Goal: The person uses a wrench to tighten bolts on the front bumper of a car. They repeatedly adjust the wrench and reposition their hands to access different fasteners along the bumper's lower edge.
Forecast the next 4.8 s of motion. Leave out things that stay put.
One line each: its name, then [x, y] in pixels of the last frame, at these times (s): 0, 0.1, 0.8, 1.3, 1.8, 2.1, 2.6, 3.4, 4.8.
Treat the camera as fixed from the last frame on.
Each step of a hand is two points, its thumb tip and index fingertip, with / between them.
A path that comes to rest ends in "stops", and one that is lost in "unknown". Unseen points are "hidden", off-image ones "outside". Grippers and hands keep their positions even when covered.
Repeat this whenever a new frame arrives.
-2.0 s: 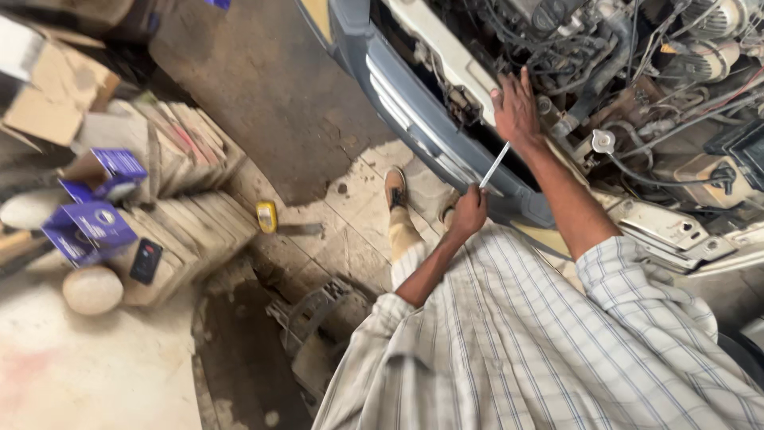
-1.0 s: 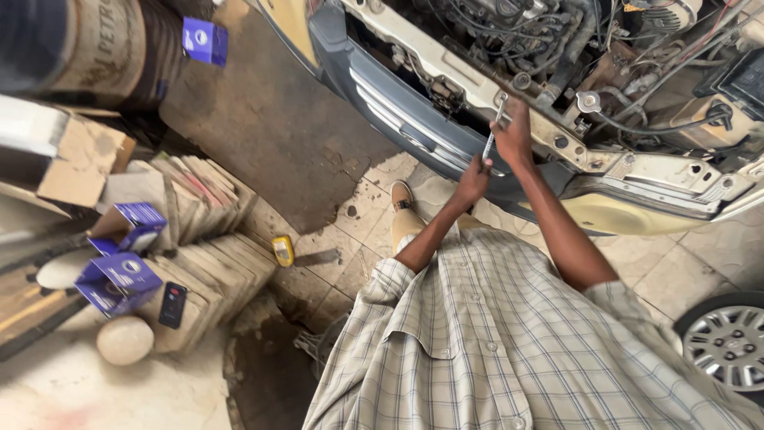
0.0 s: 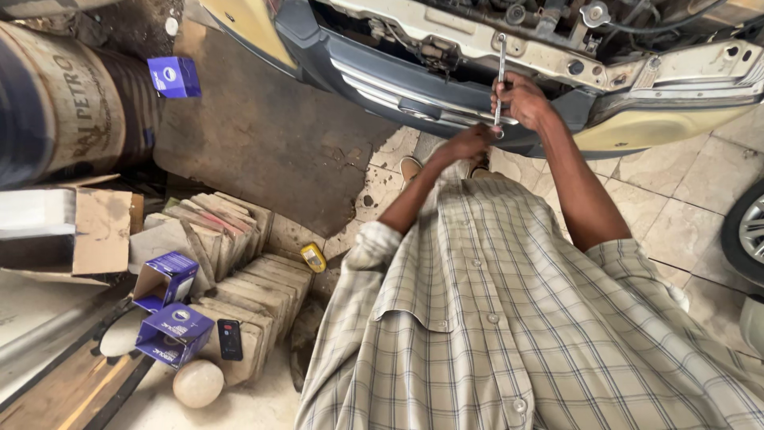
silver double-ended ring wrench: [500, 84] [501, 84] [503, 79] [528, 76] [554, 55] [553, 52] [572, 82] [570, 103] [597, 121]
left hand: [502, 127]/[493, 132] [477, 134]/[476, 131] [392, 196]/[392, 199] [407, 208]/[406, 211] [404, 209]/[402, 210] [404, 211]/[404, 212] [398, 202]/[398, 203] [389, 180]/[387, 182] [438, 248]/[436, 247]
right hand: [495, 91]/[497, 89] [496, 90]/[499, 88] [505, 88]/[495, 98] [529, 80]/[530, 99] [553, 64]/[562, 77] [555, 57]/[561, 69] [581, 72]/[570, 81] [565, 107]/[561, 109] [599, 99]/[603, 111]

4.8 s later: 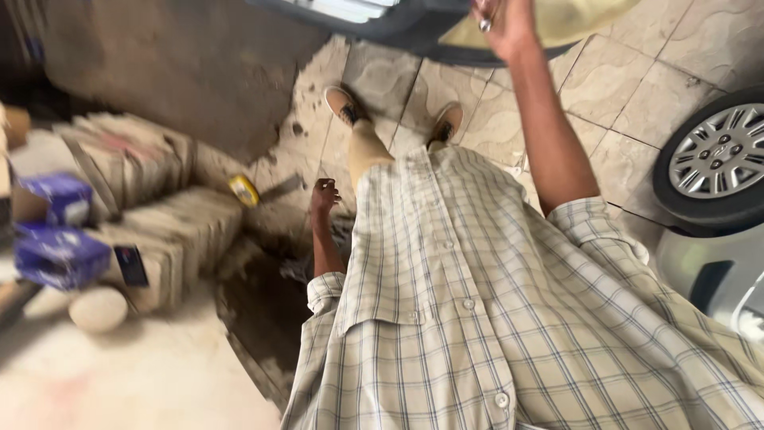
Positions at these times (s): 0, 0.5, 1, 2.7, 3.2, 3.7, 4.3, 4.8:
silver double-ended ring wrench: [489, 14] [445, 14] [378, 31] hidden hidden hidden outside outside
left hand: [337, 169]/[338, 169] [316, 183]/[319, 182] [257, 184]/[261, 185] [236, 147]/[242, 149] [239, 149]/[246, 152] [240, 151]/[244, 154] [214, 130]/[220, 129] [140, 101]/[149, 103]
right hand: outside/[495, 2] outside [374, 17]/[375, 14] unknown

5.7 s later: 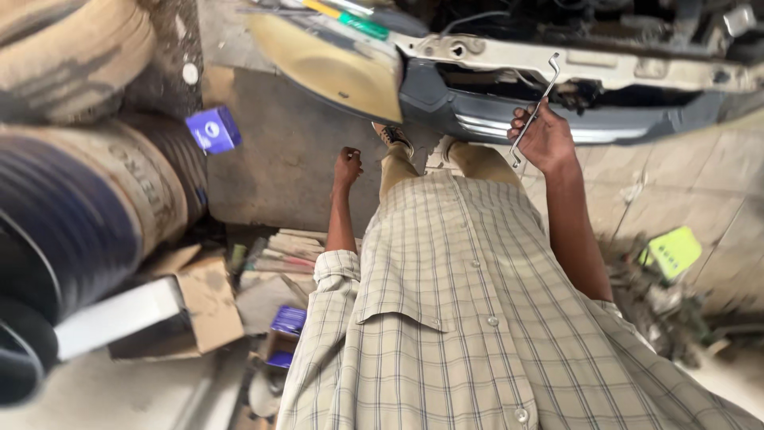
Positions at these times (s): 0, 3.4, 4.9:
silver double-ended ring wrench: [535, 111] hidden outside
left hand: [360, 146]/[360, 146] [475, 9]/[494, 10] [482, 6]/[495, 12]
right hand: [547, 98]/[533, 113] outside outside

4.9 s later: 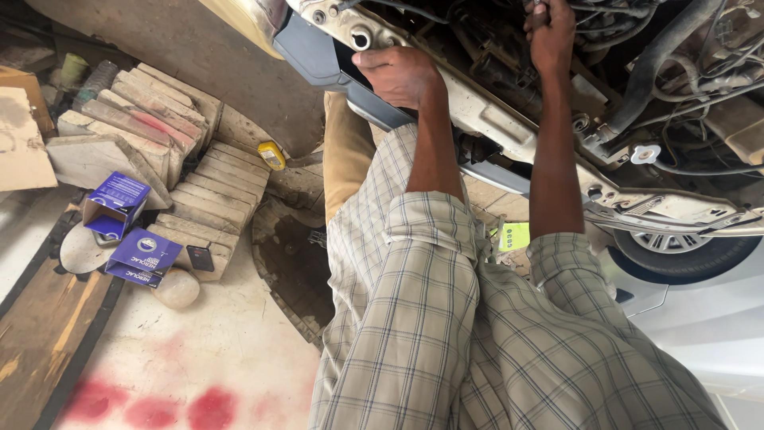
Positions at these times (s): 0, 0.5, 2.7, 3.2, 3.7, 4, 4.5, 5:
silver double-ended ring wrench: [540, 10] [539, 9] hidden hidden hidden [534, 216] [551, 230] [500, 230]
left hand: [356, 57]/[380, 54] [356, 58]/[380, 54] [360, 62]/[371, 60] [365, 54]/[387, 54] [356, 43]/[383, 37] [392, 39]/[407, 28] [326, 154]/[325, 124] [350, 220]/[346, 197]
right hand: [540, 4]/[534, 4] [541, 3]/[531, 18] [548, 7]/[544, 19] unknown

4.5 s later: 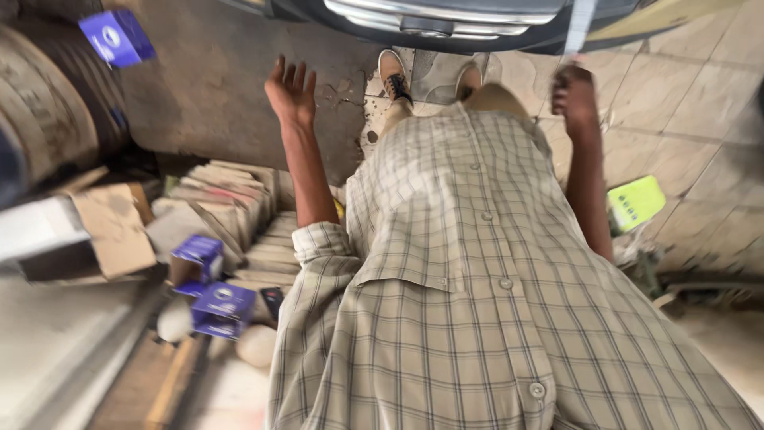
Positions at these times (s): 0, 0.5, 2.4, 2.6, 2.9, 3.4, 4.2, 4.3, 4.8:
silver double-ended ring wrench: [575, 43] [492, 66] [526, 88] [555, 105] [582, 103] [643, 72] outside outside outside
left hand: [276, 62]/[281, 53] [338, 134]/[335, 122] outside outside outside outside outside outside [421, 78]/[394, 81]
right hand: [571, 63]/[563, 86] [502, 78]/[514, 90] [523, 102]/[519, 119] [548, 122]/[538, 134] [577, 115]/[563, 122] [629, 82]/[622, 89] outside outside outside

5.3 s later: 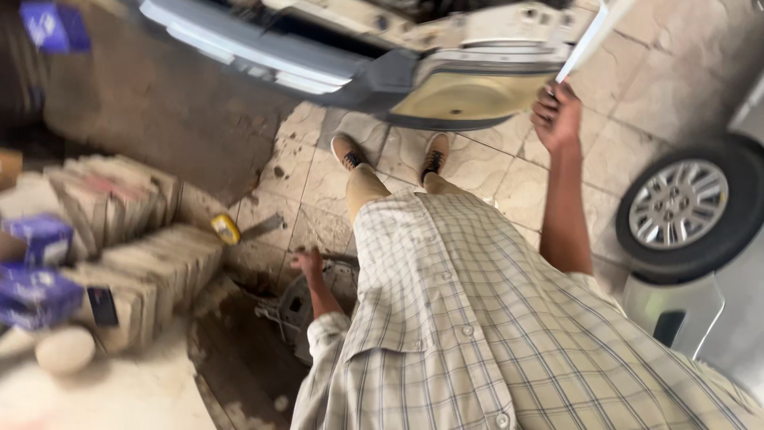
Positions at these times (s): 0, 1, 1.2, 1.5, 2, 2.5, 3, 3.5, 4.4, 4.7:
silver double-ended ring wrench: [566, 69] [235, 103] [222, 75] [161, 40] [83, 24] [96, 21] [90, 9] [90, 4] [83, 8] [72, 2]
left hand: [313, 235]/[285, 240] [167, 218]/[165, 221] [150, 191]/[141, 190] [114, 142]/[117, 142] [83, 17]/[103, 21] outside outside outside outside outside
right hand: [556, 80]/[552, 90] [252, 128]/[258, 136] [236, 106]/[238, 109] [171, 58]/[175, 68] [87, 43]/[101, 51] [91, 39]/[109, 37] [84, 20]/[98, 19] [68, 9]/[81, 4] [45, 15]/[59, 8] [48, 13]/[60, 9]

